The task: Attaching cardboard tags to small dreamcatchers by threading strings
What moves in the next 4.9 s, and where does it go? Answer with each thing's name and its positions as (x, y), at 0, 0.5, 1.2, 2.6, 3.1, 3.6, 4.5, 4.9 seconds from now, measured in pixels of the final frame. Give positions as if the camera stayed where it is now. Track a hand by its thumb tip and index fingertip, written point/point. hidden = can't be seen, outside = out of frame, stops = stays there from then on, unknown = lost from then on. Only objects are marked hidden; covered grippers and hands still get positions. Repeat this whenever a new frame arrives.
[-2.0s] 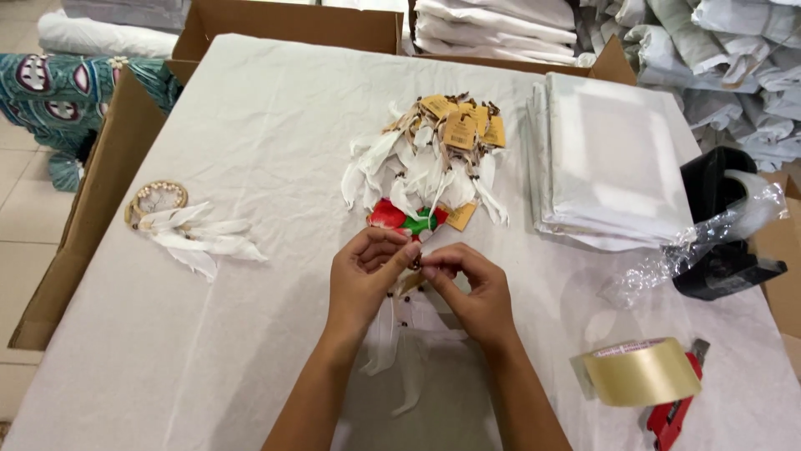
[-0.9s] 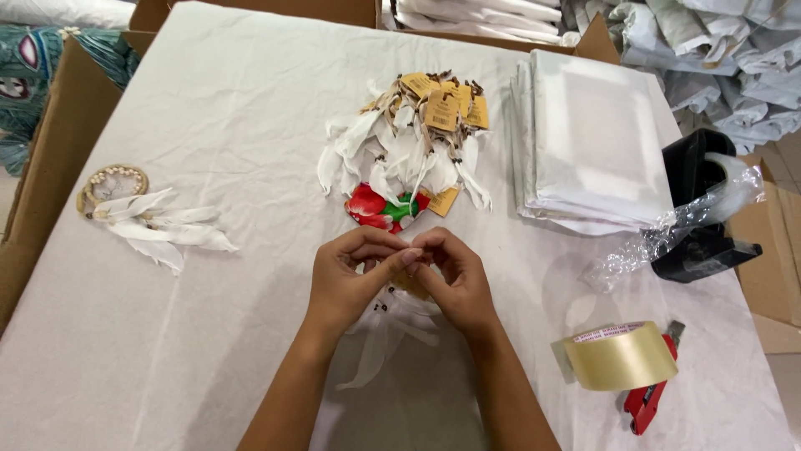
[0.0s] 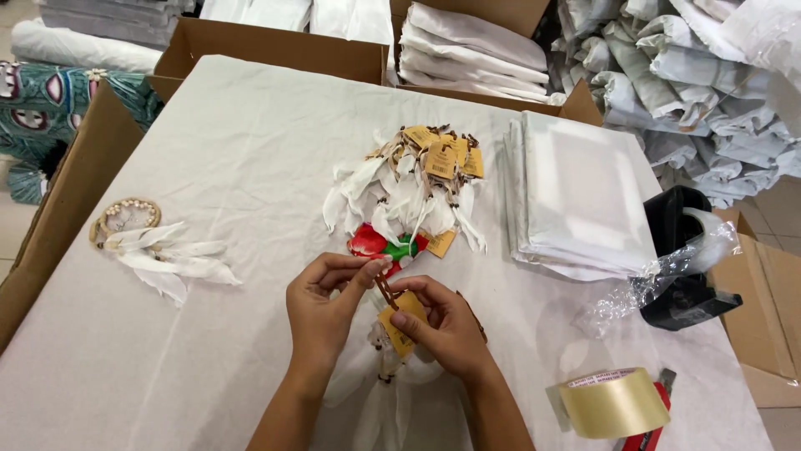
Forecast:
white-feathered dreamcatcher with tag and brown cord: (398, 333) (393, 330) (403, 342) (409, 354) stops
left hand: (381, 265)/(371, 265) (383, 263)/(382, 250) (422, 319)/(424, 297) (431, 342)/(443, 289) (431, 344)/(441, 321) (425, 348)/(431, 322) (437, 349)/(445, 328) (435, 347)/(441, 328)
right hand: (392, 314)/(388, 290) (402, 302)/(401, 282) (430, 280)/(431, 273) (465, 272)/(466, 263) (469, 271)/(470, 261) (470, 270)/(472, 261) (469, 273)/(471, 265) (464, 273)/(465, 263)

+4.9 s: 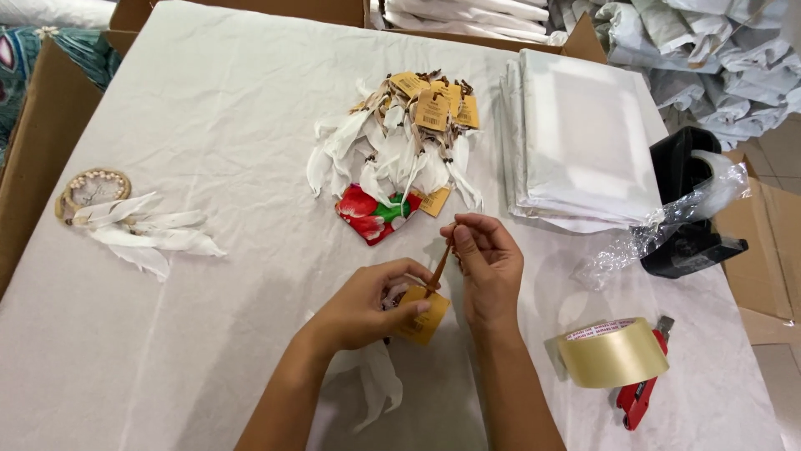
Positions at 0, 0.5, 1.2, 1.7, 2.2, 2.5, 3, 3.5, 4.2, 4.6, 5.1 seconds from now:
white-feathered dreamcatcher with tag and brown cord: (407, 316) (406, 319) (406, 323) (405, 301) (386, 277) (384, 283) (385, 297) (432, 312) (420, 146) stops
left hand: (429, 306)/(435, 286) (438, 291)/(440, 291) (438, 312)/(439, 302) (422, 295)/(423, 268) (381, 228)/(378, 222) (372, 227)/(372, 224) (330, 221)/(332, 209) (277, 227)/(274, 200) (256, 224)/(251, 204) (230, 206)/(226, 191) (347, 242)/(358, 225)
right hand: (458, 228)/(459, 218) (454, 228)/(455, 216) (466, 225)/(469, 216) (473, 216)/(463, 199) (394, 263)/(407, 212) (395, 275)/(400, 222) (391, 288)/(384, 247) (427, 296)/(419, 294) (468, 163)/(482, 136) (468, 237)/(475, 238) (461, 221)/(447, 212)

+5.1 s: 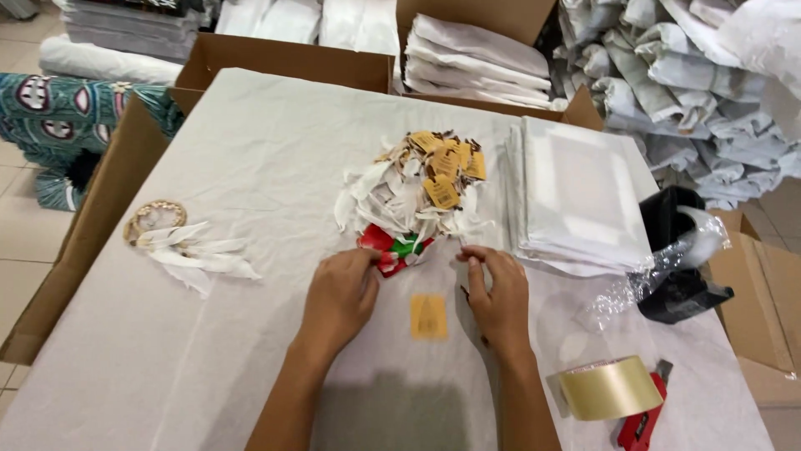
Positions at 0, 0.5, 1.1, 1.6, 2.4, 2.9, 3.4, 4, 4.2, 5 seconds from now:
white-feathered dreamcatcher with beaded hoop: (171, 241) (171, 241) (232, 245) (263, 256) (401, 310) (414, 326) (401, 321) (416, 330) stops
yellow cardboard tag: (428, 316) (425, 350) (422, 351) (422, 351) (430, 315) (432, 309) (415, 317) (437, 324) (430, 321) (430, 321)
short brown cord: (471, 307) (471, 307) (471, 307) (471, 307) (471, 307) (471, 307) (477, 307) (455, 285) (440, 291) (421, 291)
left hand: (372, 274)/(382, 260) (300, 252)/(305, 239) (258, 252)/(261, 254) (279, 256)/(247, 217) (411, 289)/(404, 271) (431, 304)/(421, 286) (415, 307)/(414, 285) (440, 308)/(437, 310) (419, 290)/(423, 306) (401, 274)/(394, 289)
right hand: (473, 260)/(461, 252) (422, 359)/(435, 323) (420, 347)/(431, 330) (419, 347)/(434, 327) (435, 306)/(443, 280) (470, 271)/(463, 271) (469, 297)/(470, 297) (462, 283)/(465, 276) (456, 288)/(459, 258) (439, 309)/(440, 299)

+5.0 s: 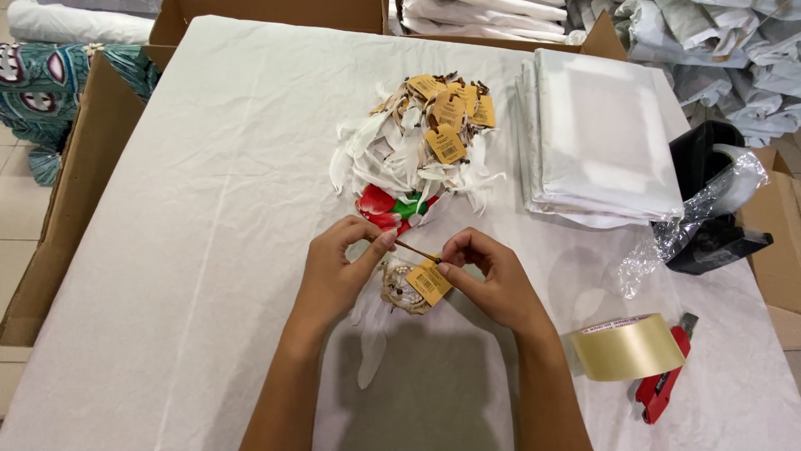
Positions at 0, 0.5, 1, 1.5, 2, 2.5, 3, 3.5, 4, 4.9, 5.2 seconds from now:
white-feathered dreamcatcher with beaded hoop: (399, 288) (399, 288) (399, 288) (408, 281) (405, 281) (402, 266) (405, 264) (404, 253) (392, 278) (400, 276) (402, 277)
yellow cardboard tag: (431, 282) (431, 282) (431, 282) (432, 275) (437, 265) (421, 275) (434, 266) (431, 270) (420, 268) (421, 259) (419, 259)
short brown cord: (418, 252) (422, 258) (433, 254) (478, 257) (475, 259) (472, 264) (482, 257) (470, 254) (462, 244) (446, 225) (445, 234)
left hand: (396, 234)/(391, 250) (402, 237)/(396, 233) (437, 259)/(432, 253) (430, 312)/(425, 238) (415, 281)/(416, 237) (406, 252)/(409, 229) (412, 255)/(414, 232) (410, 240)/(404, 218) (427, 257)/(424, 232) (419, 253)/(417, 228) (419, 255)/(417, 229)
right hand: (441, 269)/(442, 258) (448, 282)/(447, 277) (433, 269)/(431, 260) (444, 267)/(459, 259) (447, 261)/(452, 253) (437, 267)/(439, 246) (450, 255)/(447, 248) (441, 258)/(446, 243) (433, 251)/(442, 243) (450, 233)/(439, 219) (440, 244)/(438, 218)

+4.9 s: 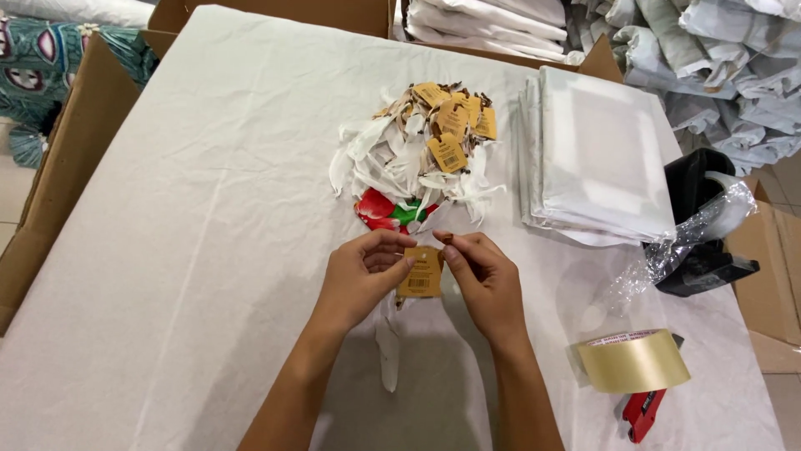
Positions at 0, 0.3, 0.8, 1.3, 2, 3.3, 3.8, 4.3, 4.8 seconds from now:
short brown cord: (446, 239) (444, 248) (434, 253) (428, 254) (433, 254) (436, 252) (430, 256) stops
right hand: (447, 247)/(437, 232) (437, 257)/(437, 231) (434, 257)/(432, 247) (430, 256)/(426, 251) (432, 266)/(442, 252) (430, 256)/(433, 253) stops

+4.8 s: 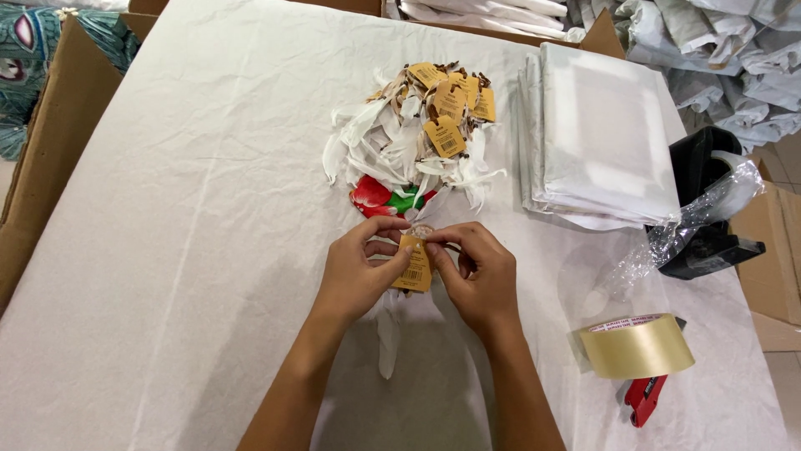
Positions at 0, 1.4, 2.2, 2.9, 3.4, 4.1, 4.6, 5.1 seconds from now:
white-feathered dreamcatcher with beaded hoop: (405, 267) (406, 259) (422, 243) (416, 264) (427, 231) (425, 231) (429, 236) (428, 241)
yellow cardboard tag: (412, 266) (412, 277) (417, 267) (425, 264) (427, 250) (422, 250) (422, 257) (421, 260)
short brown cord: (427, 242) (436, 256) (445, 252) (454, 248) (460, 244) (451, 244) (453, 249) (450, 252)
left hand: (413, 250)/(407, 225) (414, 258)/(410, 237) (400, 239)/(406, 229) (415, 240)/(417, 233) (418, 250)/(411, 222) (416, 245)/(403, 218) (421, 251)/(410, 222) (421, 261)/(420, 233)
right hand: (431, 243)/(427, 238) (417, 250)/(419, 242) (425, 246)/(425, 240) (431, 241)/(432, 235) (434, 236)/(453, 223) (432, 235)/(434, 233) (433, 236)/(434, 233) (429, 246)/(435, 243)

